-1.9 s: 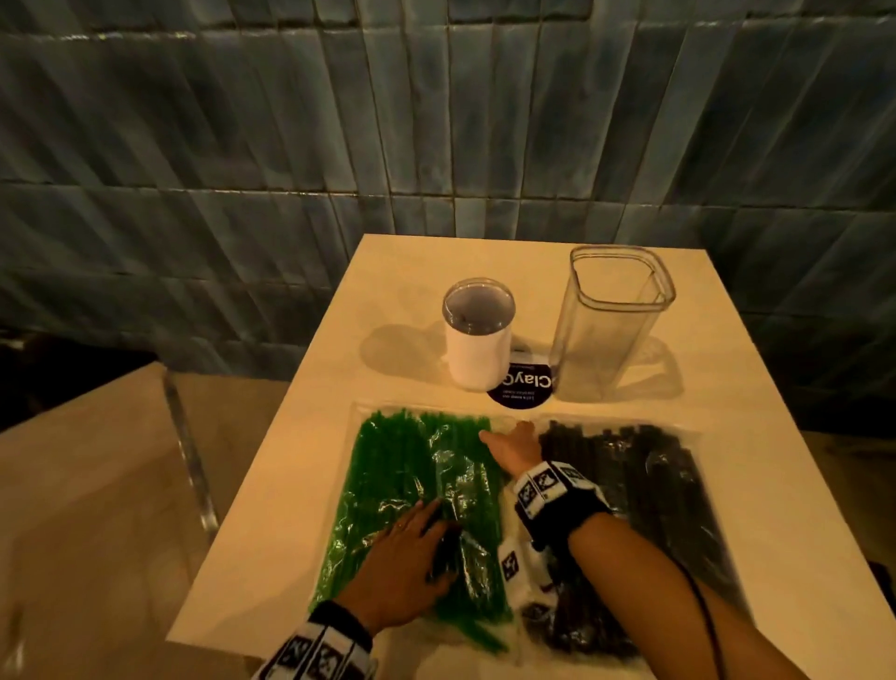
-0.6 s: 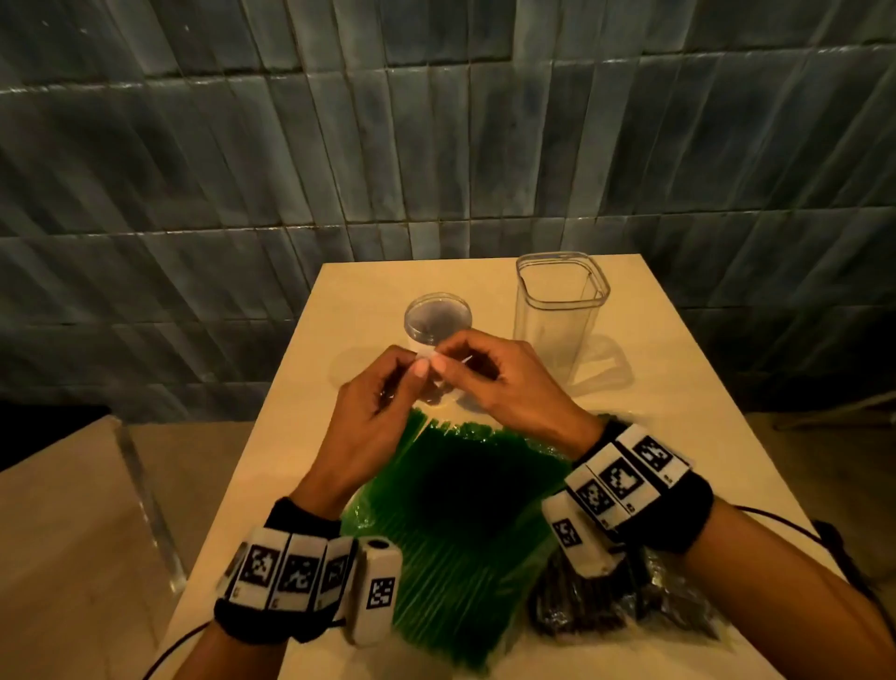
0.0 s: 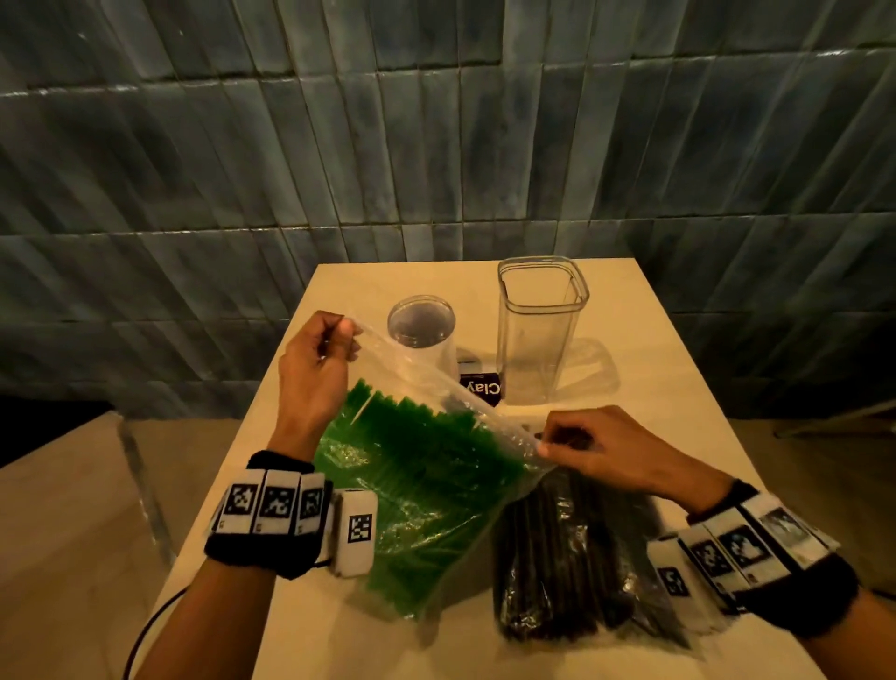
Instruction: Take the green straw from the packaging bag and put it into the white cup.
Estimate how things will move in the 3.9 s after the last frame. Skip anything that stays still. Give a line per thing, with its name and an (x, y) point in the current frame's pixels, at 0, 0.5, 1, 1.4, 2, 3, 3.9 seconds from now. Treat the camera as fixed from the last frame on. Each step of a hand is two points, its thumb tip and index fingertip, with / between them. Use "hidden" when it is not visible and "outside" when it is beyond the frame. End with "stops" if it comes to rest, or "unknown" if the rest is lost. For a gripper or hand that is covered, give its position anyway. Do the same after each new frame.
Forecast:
clear bag of green straws: (420, 477) (466, 486) (473, 506) (472, 522) (467, 517) (455, 513) (401, 496)
bunch of green straws: hidden hidden hidden hidden hidden (613, 434) (524, 390)
left hand: (346, 321)/(358, 328) (436, 337)/(417, 319) (487, 417)/(486, 428) (487, 438)/(502, 457) (494, 439)/(504, 464) (479, 440)/(486, 456) (524, 412)/(520, 402)
right hand: (534, 449)/(539, 455) (502, 417)/(499, 414) (505, 449)/(511, 452) (517, 480)/(494, 450) (492, 484)/(496, 474) (694, 425)/(667, 408) (496, 367)/(502, 348)

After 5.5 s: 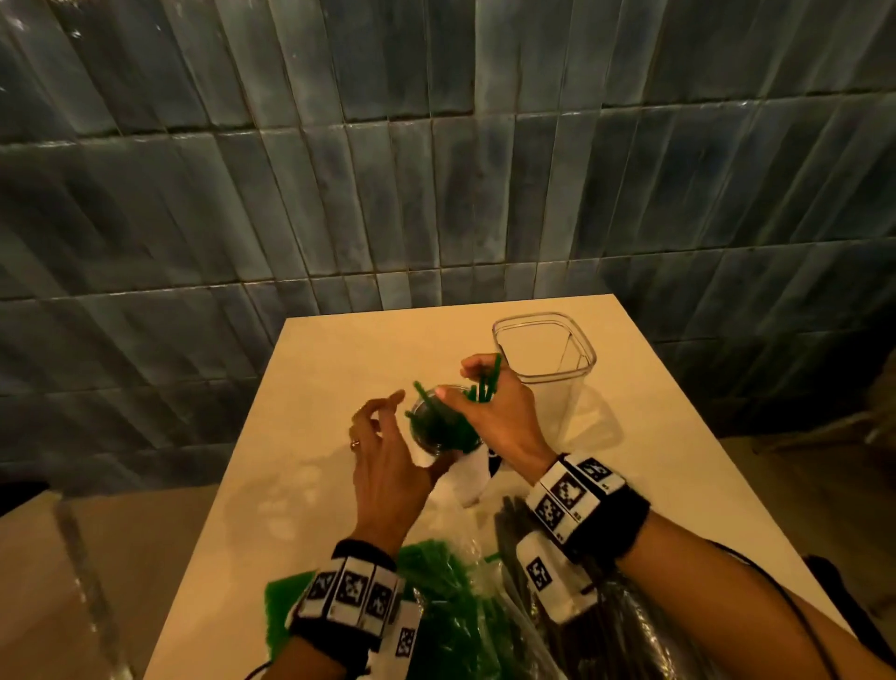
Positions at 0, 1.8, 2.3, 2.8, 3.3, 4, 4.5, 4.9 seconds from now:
clear bag of green straws: (413, 606) outside outside outside (392, 677) (358, 670) stops
bunch of green straws: hidden hidden hidden (455, 578) (569, 512) (515, 503) (517, 453) (618, 371)
left hand: (457, 457)/(403, 396) (530, 673)/(523, 650) (511, 666)/(503, 644) (498, 635)/(476, 633) (513, 612)/(486, 560) (499, 529)/(492, 532) (546, 500)/(532, 479) (484, 464)/(372, 409)
right hand: (439, 387)/(461, 364) (471, 573)/(465, 563) (471, 621)/(464, 601) (512, 578)/(500, 541) (630, 520)/(614, 478) (515, 520)/(520, 459) (457, 438)/(461, 442) (629, 302)/(605, 325)

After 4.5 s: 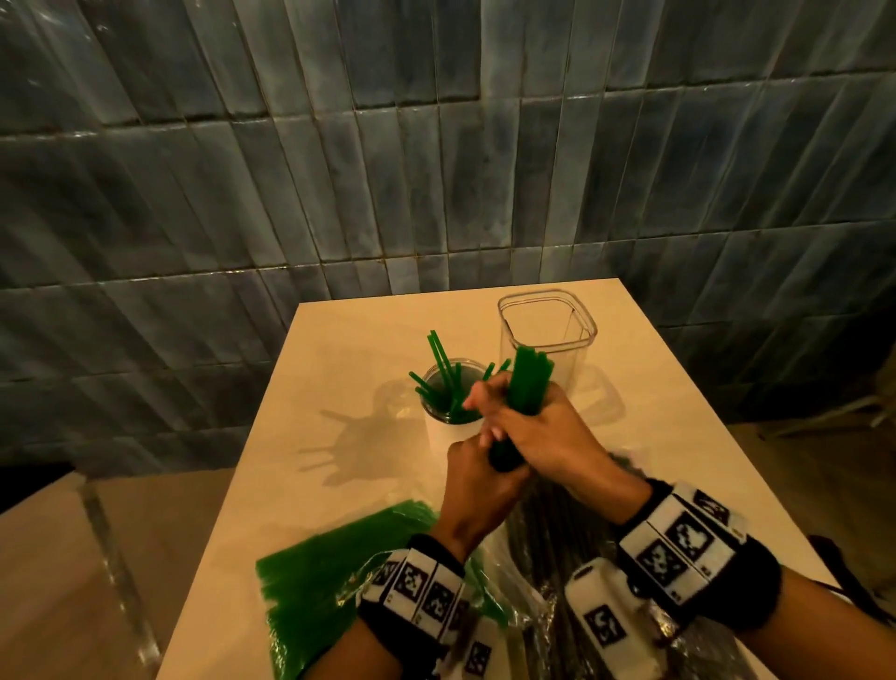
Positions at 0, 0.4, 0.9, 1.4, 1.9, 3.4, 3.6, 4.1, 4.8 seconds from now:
clear bag of green straws: (371, 589) (371, 589) (371, 589) (371, 589) (371, 589) (415, 612) (414, 612) (415, 601) (422, 597)
bunch of green straws: (452, 387) (452, 387) (456, 363) (440, 378) hidden hidden hidden hidden hidden
bunch of green straws: (519, 409) (613, 329) (573, 326) (464, 356) (449, 374) stops
bunch of green straws: hidden hidden hidden hidden hidden hidden hidden (526, 549) (641, 488)
left hand: (547, 453)/(534, 436) (490, 428)/(384, 379) (473, 343)/(429, 306) (426, 338)/(404, 328) (382, 348)/(371, 345) (539, 657)/(541, 609) (541, 648)/(548, 603) (541, 645)/(531, 605) (578, 595)/(577, 548)
right hand: (465, 391)/(468, 397) (622, 262)/(601, 287) (567, 268)/(556, 287) (436, 328)/(453, 322) (447, 348)/(491, 300) (483, 538)/(494, 542) (487, 539)/(498, 539) (618, 556)/(602, 534) (752, 502)/(719, 475)

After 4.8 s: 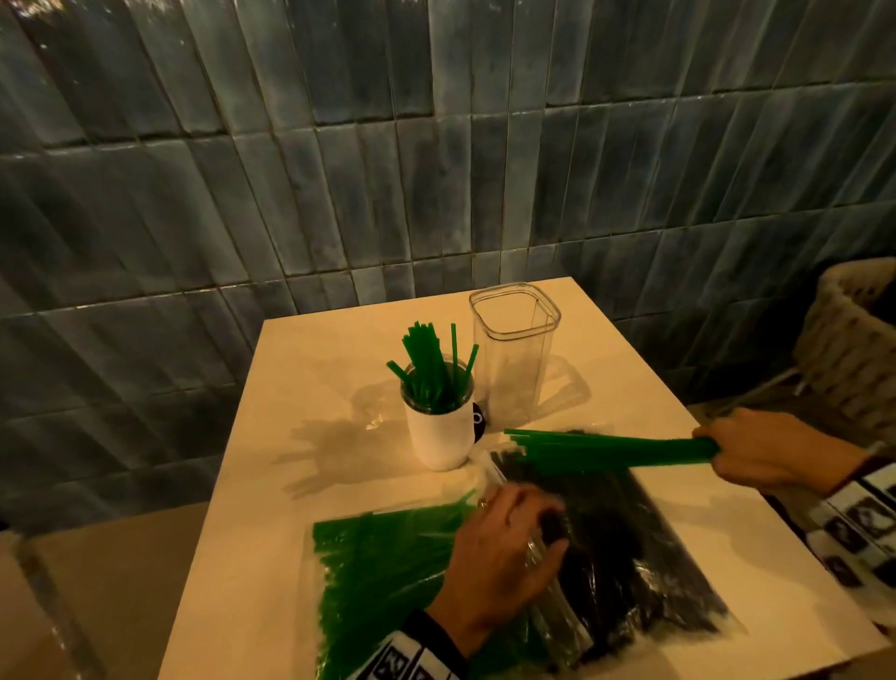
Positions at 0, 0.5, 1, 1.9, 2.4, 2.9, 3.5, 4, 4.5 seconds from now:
clear bag of green straws: (420, 589) (442, 578) (442, 578) (442, 578) (442, 578) (442, 578) (442, 578) (442, 578) (425, 589)
bunch of green straws: (613, 451) (510, 435) (492, 409) (490, 298) (436, 351) (430, 347) (429, 370) (425, 359) (445, 363)
left hand: (570, 547)/(565, 506) (519, 444)/(501, 431) (494, 441)/(483, 437) (494, 405)/(411, 344) (476, 385)/(386, 336) (448, 355)/(421, 339) (431, 354)/(422, 338) (438, 359)/(393, 327) (552, 610)/(563, 542)
right hand: (707, 448)/(677, 431) (593, 427)/(575, 412) (481, 369)/(486, 308) (477, 224)/(475, 252) (401, 327)/(428, 319) (394, 342)/(408, 298) (400, 344)/(388, 310) (411, 348)/(408, 293) (522, 511)/(512, 500)

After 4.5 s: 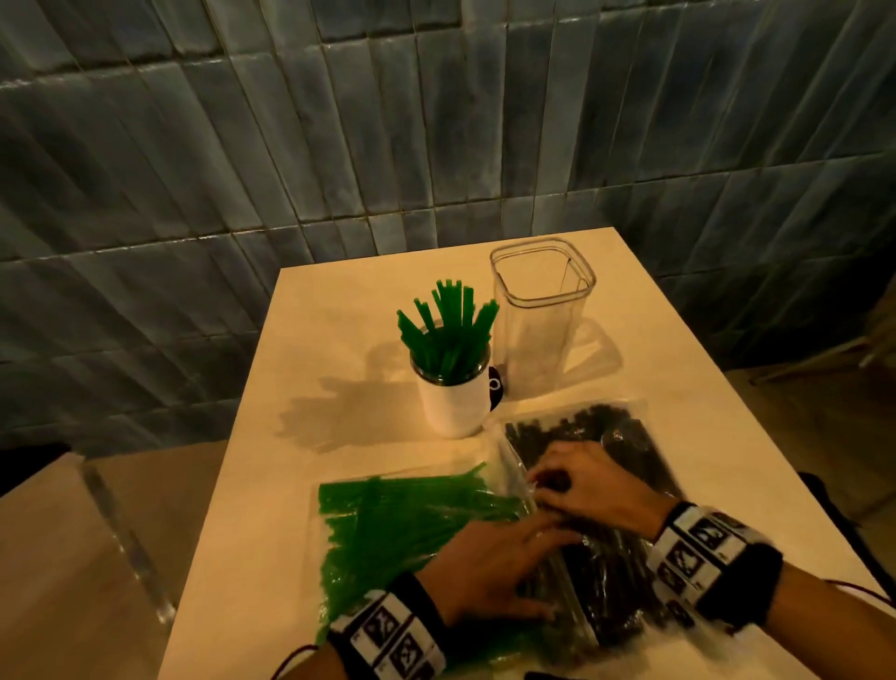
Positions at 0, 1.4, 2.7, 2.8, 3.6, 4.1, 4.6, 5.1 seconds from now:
clear bag of green straws: (427, 561) (423, 558) (453, 522) stops
bunch of green straws: hidden (490, 502) (513, 422) (513, 422) (526, 376) (494, 253) (461, 215) (466, 222)
left hand: (556, 601)/(574, 531) (524, 585)/(509, 563) (530, 429)/(511, 404) (509, 427)/(493, 414) (549, 422)/(530, 409) (500, 368)/(395, 310) (502, 347)/(411, 289) (497, 349)/(419, 297)
right hand: (533, 493)/(523, 480) (525, 497)/(525, 484) (602, 405)/(578, 392) (595, 409)/(557, 381) (510, 314)/(505, 349) (499, 144)/(493, 162) (449, 96)/(449, 121) (433, 111)/(443, 136)

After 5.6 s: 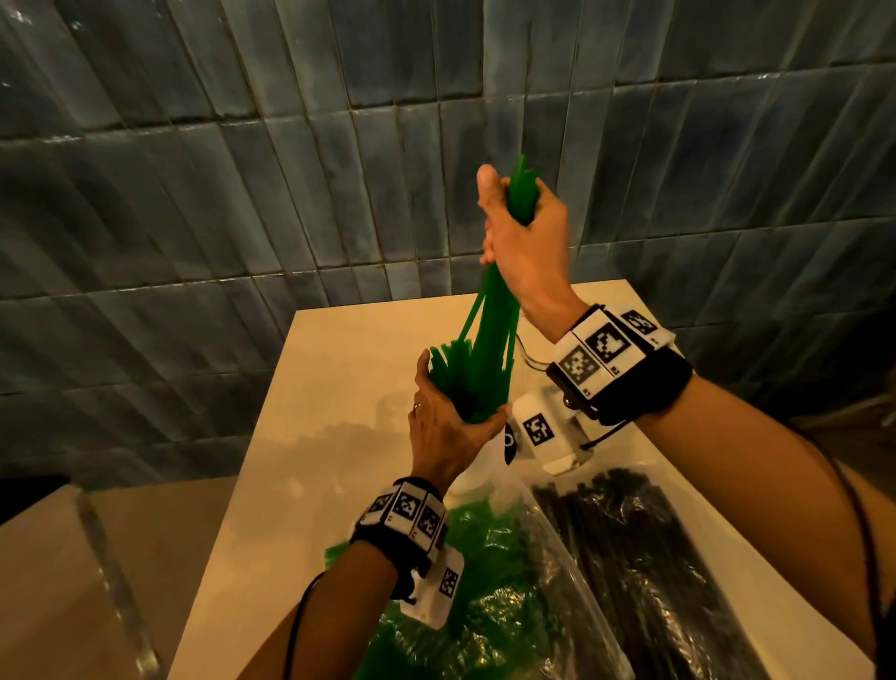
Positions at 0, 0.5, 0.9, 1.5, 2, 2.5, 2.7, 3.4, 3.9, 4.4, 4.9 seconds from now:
bunch of green straws: (501, 287) (504, 284) (507, 273) (502, 222) (538, 196) (585, 130) (633, 103) (532, 267) (469, 337) (471, 352) (472, 365)
left hand: (512, 409)/(434, 349) (523, 418)/(430, 347) (536, 340)/(503, 316) (526, 322)/(488, 274) (503, 391)/(461, 350) (487, 357)/(477, 359) (468, 358)/(463, 359) (451, 371)/(460, 346) (509, 436)/(404, 367) (509, 399)/(414, 342) (518, 400)/(424, 336)
right hand: (482, 169)/(484, 201) (487, 154)/(493, 186) (482, 156)/(489, 183) (455, 203)/(467, 256) (494, 166)/(493, 216) (552, 77)/(540, 142) (612, 18)/(591, 93) (495, 240)/(490, 280) (432, 333)/(442, 343) (448, 310)/(436, 331) (460, 293)/(457, 293)

